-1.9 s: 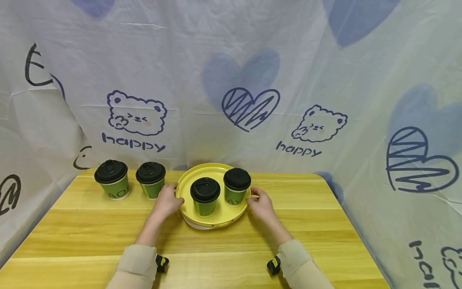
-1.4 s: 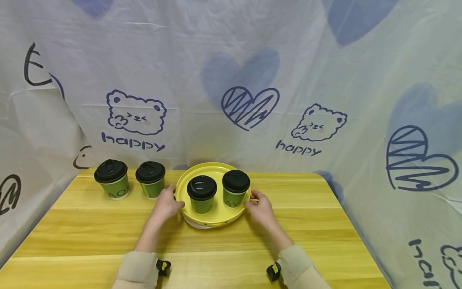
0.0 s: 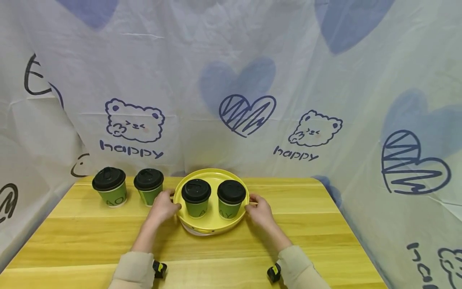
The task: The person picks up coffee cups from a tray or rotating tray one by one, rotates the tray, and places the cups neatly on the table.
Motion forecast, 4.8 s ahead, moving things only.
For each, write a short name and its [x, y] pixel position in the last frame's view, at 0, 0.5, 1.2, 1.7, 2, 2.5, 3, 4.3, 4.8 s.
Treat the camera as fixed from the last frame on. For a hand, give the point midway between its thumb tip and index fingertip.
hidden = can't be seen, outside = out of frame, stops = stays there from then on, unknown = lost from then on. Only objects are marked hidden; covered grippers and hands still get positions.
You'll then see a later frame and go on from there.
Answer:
green coffee cup with black lid: [196, 197] [196, 197] [196, 197] [196, 197] [196, 197] [196, 197] [196, 197] [196, 197] [193, 186]
left hand: [179, 195] [179, 199] [178, 197] [177, 196] [179, 197] [179, 199] [178, 196] [183, 188] [191, 181]

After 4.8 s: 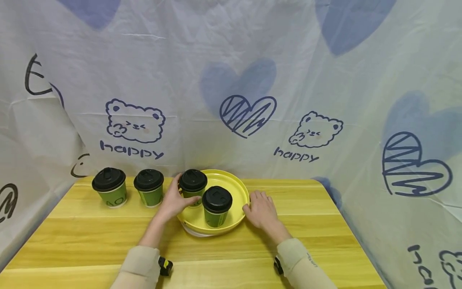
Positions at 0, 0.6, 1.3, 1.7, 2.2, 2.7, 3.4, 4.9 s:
green coffee cup with black lid: [193, 187] [193, 187] [190, 184] [184, 184] [169, 188] [149, 197] [120, 207] [88, 218]
left hand: [191, 182] [193, 185] [189, 182] [183, 181] [168, 185] [149, 193] [123, 205] [99, 215]

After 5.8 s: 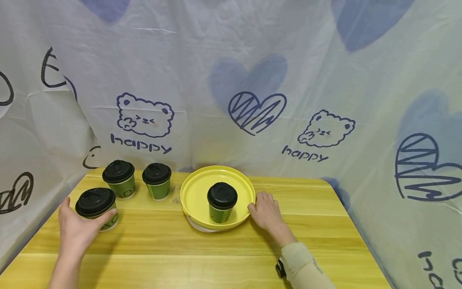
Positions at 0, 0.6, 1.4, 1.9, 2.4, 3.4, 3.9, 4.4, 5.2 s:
left hand: [95, 199] [122, 191] [175, 190] [187, 200] [186, 198] [185, 195] [187, 198] [184, 195] [184, 193]

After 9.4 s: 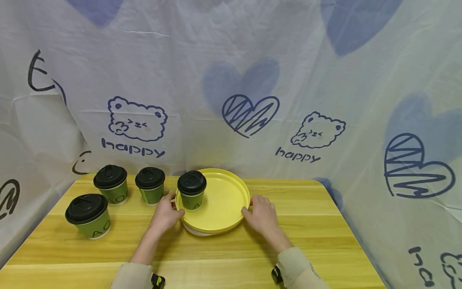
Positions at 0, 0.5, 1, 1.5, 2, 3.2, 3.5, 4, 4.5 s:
green coffee cup with black lid: [192, 190] [192, 190] [192, 190] [192, 191] [192, 191] [191, 188] [188, 186] [181, 184] [162, 191]
left hand: [180, 198] [180, 199] [183, 192] [190, 185] [192, 186] [191, 184] [188, 182] [181, 180] [165, 185]

